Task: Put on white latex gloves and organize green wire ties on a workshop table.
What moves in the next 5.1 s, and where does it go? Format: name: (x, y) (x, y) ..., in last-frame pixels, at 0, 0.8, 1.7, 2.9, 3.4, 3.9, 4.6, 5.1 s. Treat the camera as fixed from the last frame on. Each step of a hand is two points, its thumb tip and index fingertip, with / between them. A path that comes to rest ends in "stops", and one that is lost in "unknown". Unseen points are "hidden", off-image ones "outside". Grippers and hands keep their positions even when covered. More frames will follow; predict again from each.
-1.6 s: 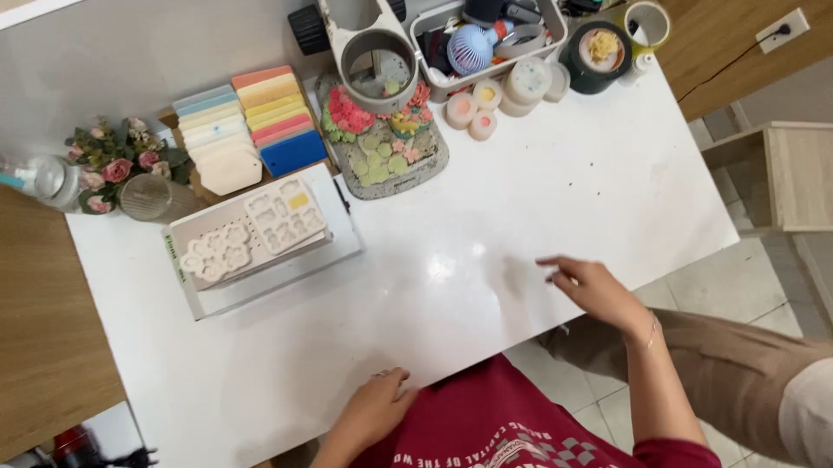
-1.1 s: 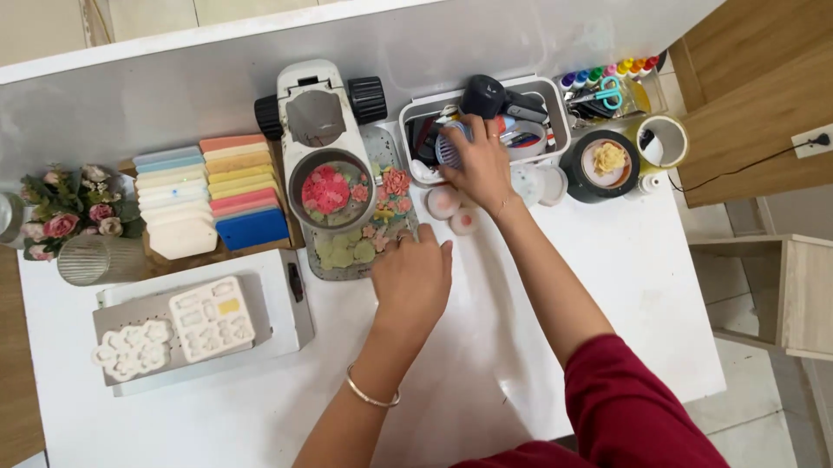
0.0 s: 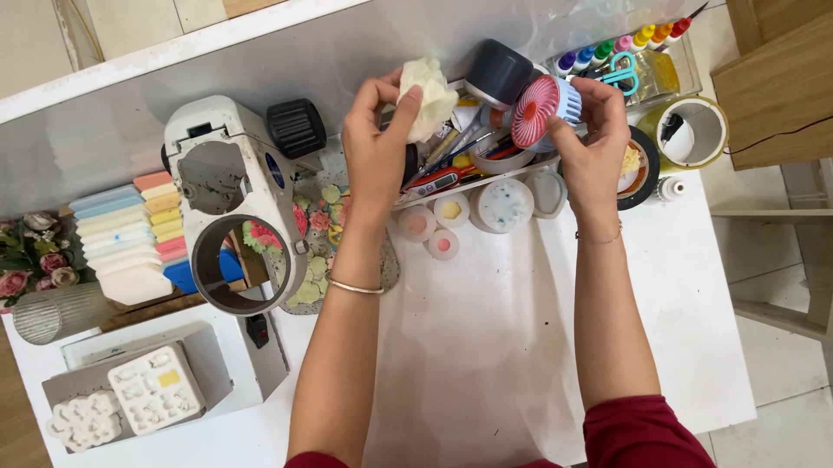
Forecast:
small blue and pink handheld fan: (544, 112) (411, 164) hidden hidden hidden hidden hidden hidden
left hand: (415, 92)/(406, 109) (289, 278)/(356, 229) outside outside outside outside outside outside
right hand: (551, 118)/(573, 85) (407, 185)/(397, 144) outside outside outside outside outside outside

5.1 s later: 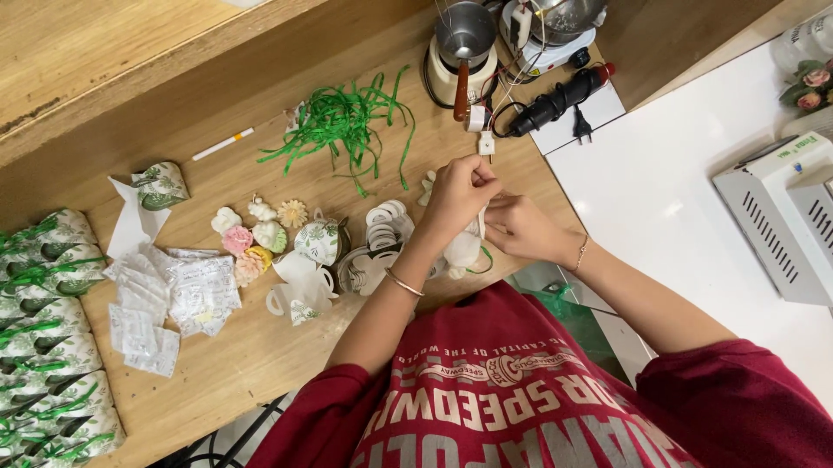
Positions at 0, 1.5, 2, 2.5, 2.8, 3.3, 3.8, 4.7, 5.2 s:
white latex glove: (466, 243) (515, 208) (511, 222) (527, 215) (505, 208) (495, 207) (511, 186) (513, 198) (528, 207)
left hand: (497, 182)/(490, 181) (525, 259)/(516, 253) (459, 191)/(454, 191) (473, 202)/(464, 194) (523, 250)/(514, 244) (498, 228)/(494, 222) (512, 255)/(506, 248) (530, 247)/(515, 224) (516, 257)/(508, 245)
right hand: (482, 232)/(476, 225) (540, 198)/(508, 190) (540, 218)/(514, 206) (542, 217)/(528, 204) (525, 210)/(507, 198) (481, 236)/(476, 225) (493, 212)/(479, 181) (536, 184)/(502, 179) (513, 214)/(505, 212)

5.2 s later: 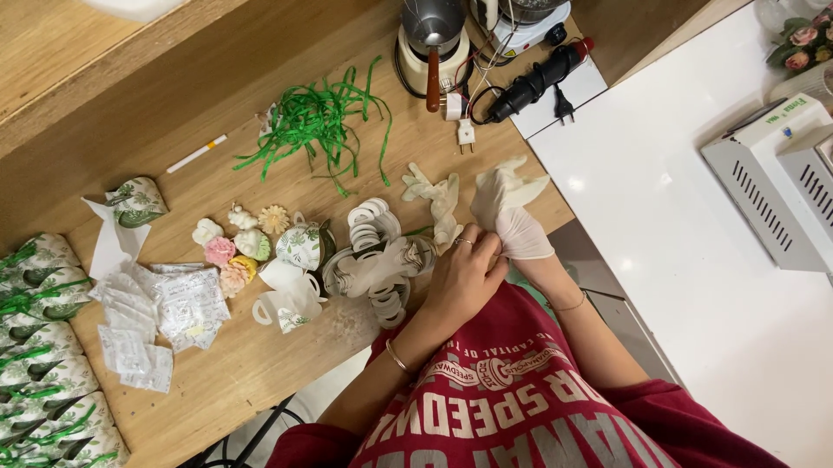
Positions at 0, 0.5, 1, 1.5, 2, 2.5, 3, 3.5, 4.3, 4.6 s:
white latex glove: (509, 208) (532, 211) (537, 191) (519, 218) (487, 226) (492, 213) (478, 237) (479, 183) (525, 199) (505, 203)
left hand: (503, 260)/(494, 250) (510, 272)/(506, 260) (532, 253)/(516, 247) (447, 186)/(461, 203) (430, 191)/(438, 193) (480, 239)/(473, 238) (477, 233)/(467, 234) (493, 235)/(480, 213) (506, 260)/(497, 262) (509, 260)/(501, 263)
right hand: (496, 216)/(489, 215) (537, 197)/(525, 187) (569, 181)/(537, 160) (537, 207)/(516, 186) (523, 228)/(494, 211) (514, 215)/(503, 210) (474, 262)/(471, 260) (491, 176)/(464, 174) (501, 182)/(504, 173) (489, 211)/(485, 178)

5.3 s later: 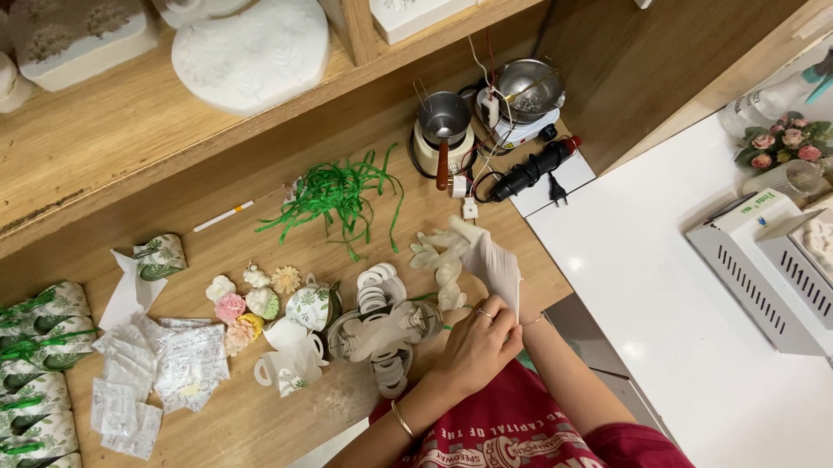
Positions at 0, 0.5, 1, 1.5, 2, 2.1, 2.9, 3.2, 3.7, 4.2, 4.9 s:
white latex glove: (491, 264) (481, 256) (503, 291) (485, 278) (489, 259) (485, 256) (511, 227) (504, 253) (515, 257) (494, 246) (488, 236)
left hand: (520, 330)/(508, 328) (493, 308)/(480, 303) (478, 235)/(471, 227) (444, 194)/(436, 205) (518, 314)/(500, 290) (522, 324)/(506, 297) (496, 308)/(492, 306) (425, 227)/(461, 231) (430, 230)/(441, 231) (521, 307)/(510, 290) (525, 324)/(514, 320)
right hand: (477, 250)/(469, 246) (459, 256)/(450, 240) (480, 257)/(457, 231) (455, 262)/(439, 246) (457, 247)/(451, 230) (458, 248)/(453, 231) (487, 211)/(484, 201) (474, 229)/(469, 222) (476, 242)/(478, 228) (478, 236)/(467, 212) (459, 221)/(462, 223)

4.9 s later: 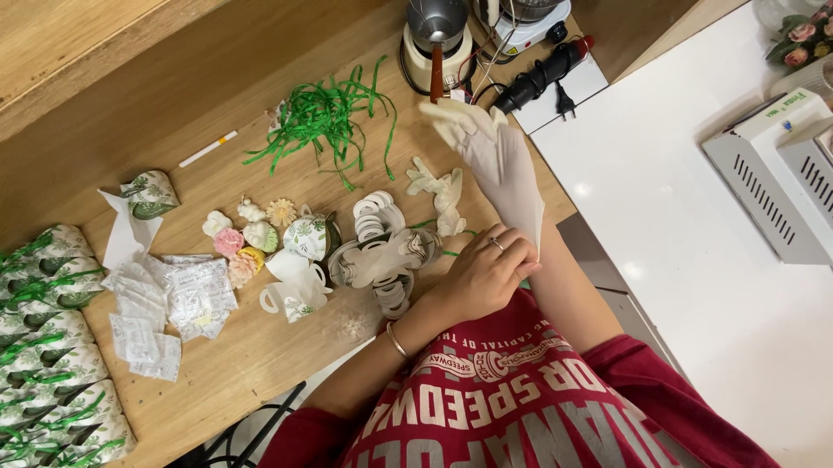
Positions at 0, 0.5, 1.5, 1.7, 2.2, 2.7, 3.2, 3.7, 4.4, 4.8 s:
white latex glove: (498, 166) (495, 175) (496, 168) (481, 159) (524, 142) (520, 166) (534, 172) (515, 182) (523, 162) (505, 177)
left hand: (540, 267)/(527, 262) (482, 166)/(468, 179) (495, 191)/(481, 197) (503, 189)/(490, 194) (526, 210)/(502, 186) (491, 183)/(483, 189) (503, 227)/(491, 236) (473, 174)/(468, 191) (553, 246)/(533, 219) (577, 265)/(563, 261)
right hand: (465, 149)/(468, 152) (469, 146)/(468, 122) (473, 158)/(485, 121) (458, 148)/(465, 107) (574, 69)/(505, 22) (557, 96)/(502, 54) (567, 113)/(514, 78) (537, 142)/(494, 119) (564, 103)/(491, 84) (510, 101)/(470, 114)

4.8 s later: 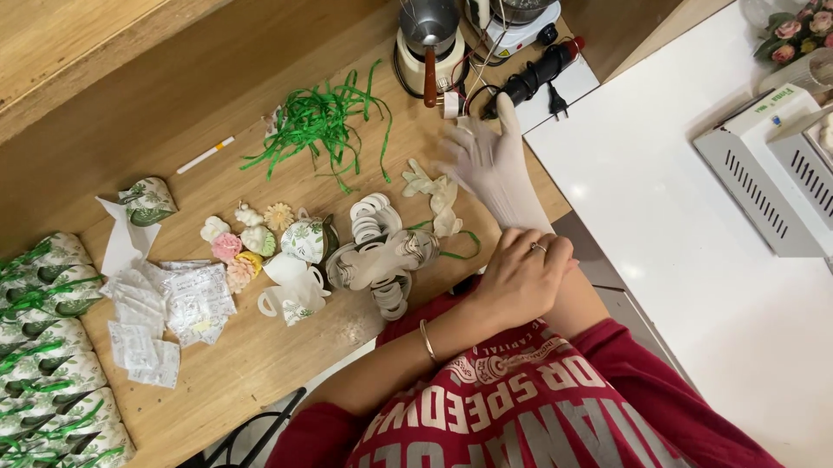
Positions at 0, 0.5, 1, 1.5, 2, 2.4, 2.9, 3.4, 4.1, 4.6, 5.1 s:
white latex glove: (497, 175) (575, 131) (538, 130) (515, 166) (550, 171) (558, 167) (518, 216) (535, 212) (546, 136) (532, 117) (519, 151)
white latex glove: (435, 194) (435, 194) (435, 194) (435, 194) (415, 233) (359, 207) (383, 211) (423, 219) (441, 157) (451, 161) (479, 232)
left hand: (571, 262)/(557, 258) (551, 265)/(525, 258) (562, 244)/(562, 233) (474, 248)/(469, 238) (448, 207)/(432, 164) (367, 163)/(380, 158) (348, 184)/(365, 181) (453, 213)/(436, 216) (455, 146)/(456, 136) (457, 152)/(459, 148) (483, 198)/(477, 193)
right hand: (500, 100)/(461, 114) (704, 41)/outside (469, 83)/(484, 42) (474, 170)/(469, 149) (478, 184)/(452, 171) (501, 137)/(485, 97) (458, 187)/(449, 175) (464, 199)/(456, 176) (461, 120)/(466, 94) (467, 101)/(457, 83) (458, 142)/(451, 133)

